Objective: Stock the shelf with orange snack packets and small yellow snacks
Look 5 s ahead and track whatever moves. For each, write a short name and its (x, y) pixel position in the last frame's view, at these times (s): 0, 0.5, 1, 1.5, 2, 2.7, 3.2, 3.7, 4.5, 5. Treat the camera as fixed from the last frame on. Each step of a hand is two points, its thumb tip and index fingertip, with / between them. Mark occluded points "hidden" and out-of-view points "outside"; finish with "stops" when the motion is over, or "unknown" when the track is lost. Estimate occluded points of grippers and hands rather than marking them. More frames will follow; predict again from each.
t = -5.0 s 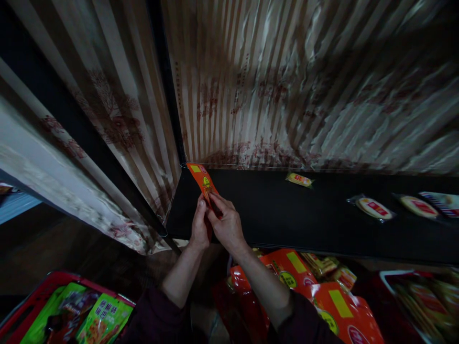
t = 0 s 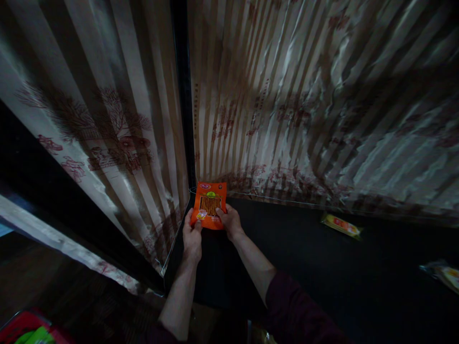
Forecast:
left hand: (199, 218)/(192, 208) (197, 224)/(196, 212) (201, 225)/(199, 213) (207, 230)/(206, 217) (237, 262)/(248, 253) outside outside outside outside outside
right hand: (216, 208)/(216, 205) (216, 211)/(216, 205) (213, 214)/(221, 200) (211, 216)/(216, 203) (247, 248)/(243, 233) outside unknown

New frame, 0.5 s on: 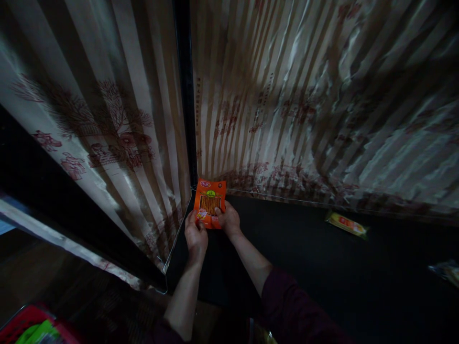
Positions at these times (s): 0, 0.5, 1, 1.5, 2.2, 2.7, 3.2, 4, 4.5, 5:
left hand: (199, 222)/(198, 210) (203, 224)/(201, 211) (208, 228)/(208, 215) (240, 261)/(251, 252) outside outside outside outside outside outside
right hand: (218, 209)/(218, 203) (215, 212)/(224, 198) (213, 214)/(218, 201) (250, 246)/(246, 232) outside unknown

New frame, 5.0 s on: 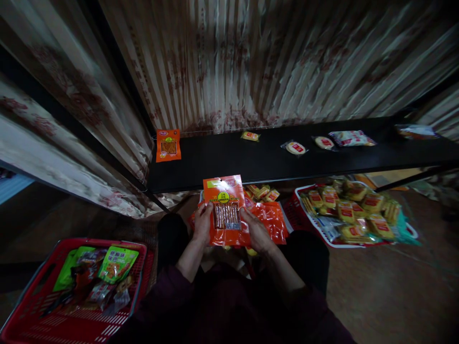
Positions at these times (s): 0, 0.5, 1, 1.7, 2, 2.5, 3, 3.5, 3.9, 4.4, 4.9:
orange snack packet: (227, 212) (225, 210) (225, 210) (216, 198) (214, 201) (212, 205) (212, 206) (209, 204) (206, 203) (196, 190) (183, 180)
left hand: (212, 203)/(212, 205) (209, 205)/(211, 199) (209, 205)/(211, 198) (215, 204)/(217, 195) (210, 205)/(215, 200) (198, 202)/(210, 199) (198, 200)/(209, 199) (196, 197)/(203, 198) (197, 195)/(198, 197) (186, 192)/(188, 189) (176, 183)/(178, 183)
right hand: (242, 208)/(236, 208) (237, 206)/(227, 203) (237, 205)/(227, 205) (218, 209)/(215, 195) (214, 212)/(212, 198) (222, 211)/(229, 195) (223, 208)/(223, 206) (221, 205)/(221, 202) (220, 198)/(219, 197) (209, 184)/(208, 184) (194, 178)/(195, 179)

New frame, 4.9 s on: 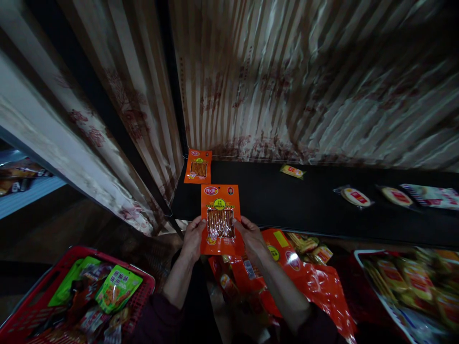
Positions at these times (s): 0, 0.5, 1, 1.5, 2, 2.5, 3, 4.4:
orange snack packet: (220, 220) (208, 209) (203, 199) (200, 190) (199, 183) (200, 177) (200, 174) (200, 170)
left hand: (209, 219)/(209, 218) (198, 207)/(198, 207) (194, 202)/(193, 196) (191, 194)/(190, 186) (189, 189)/(188, 180) (191, 182)/(193, 173) (189, 179)/(193, 171) (191, 174)/(192, 169)
right hand: (233, 218)/(230, 218) (218, 211)/(216, 212) (211, 200)/(209, 199) (209, 191)/(207, 191) (208, 186)/(206, 186) (209, 180)/(208, 179) (209, 177)/(208, 177) (210, 173)/(210, 172)

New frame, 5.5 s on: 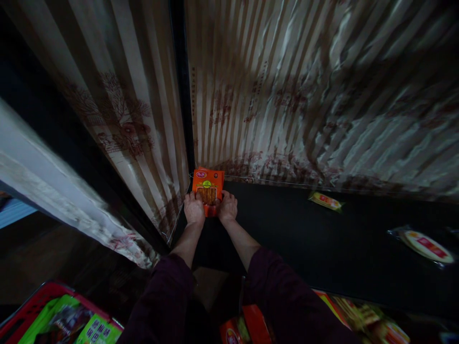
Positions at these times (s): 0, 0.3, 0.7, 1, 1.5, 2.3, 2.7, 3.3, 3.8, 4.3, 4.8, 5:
orange snack packet: (312, 336) (312, 336) (312, 336) (312, 336) (312, 336) outside outside outside outside outside outside outside
left hand: (197, 200)/(198, 194) (198, 201)/(199, 192) (221, 225)/(226, 217) (258, 285)/(261, 268) outside/(284, 320) outside/(275, 320) outside/(274, 322) outside/(282, 332) outside/(286, 337) outside outside outside
right hand: (219, 200)/(221, 192) (219, 203)/(221, 192) (229, 222)/(222, 214) (263, 274)/(248, 257) outside outside outside outside outside outside outside outside

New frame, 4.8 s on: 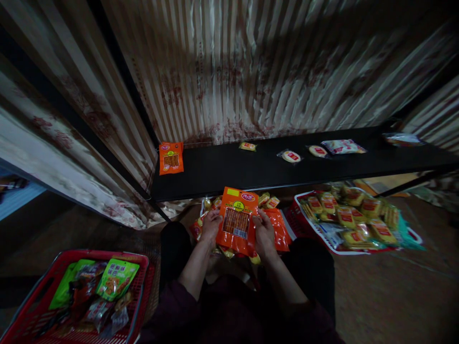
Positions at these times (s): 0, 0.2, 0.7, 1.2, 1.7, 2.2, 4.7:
orange snack packet: (237, 221) (237, 220) (235, 218) (234, 216) (234, 216) (234, 211) (216, 205)
left hand: (223, 217)/(222, 213) (224, 216)/(223, 212) (222, 213)/(220, 209) (222, 213)/(220, 209) (227, 214)/(226, 209) (230, 211)/(230, 205) (204, 207)/(206, 205)
right hand: (253, 216)/(256, 211) (253, 216)/(254, 212) (249, 215)/(249, 209) (247, 214)/(247, 210) (246, 213)/(246, 208) (243, 212)/(246, 202) (228, 208)/(228, 206)

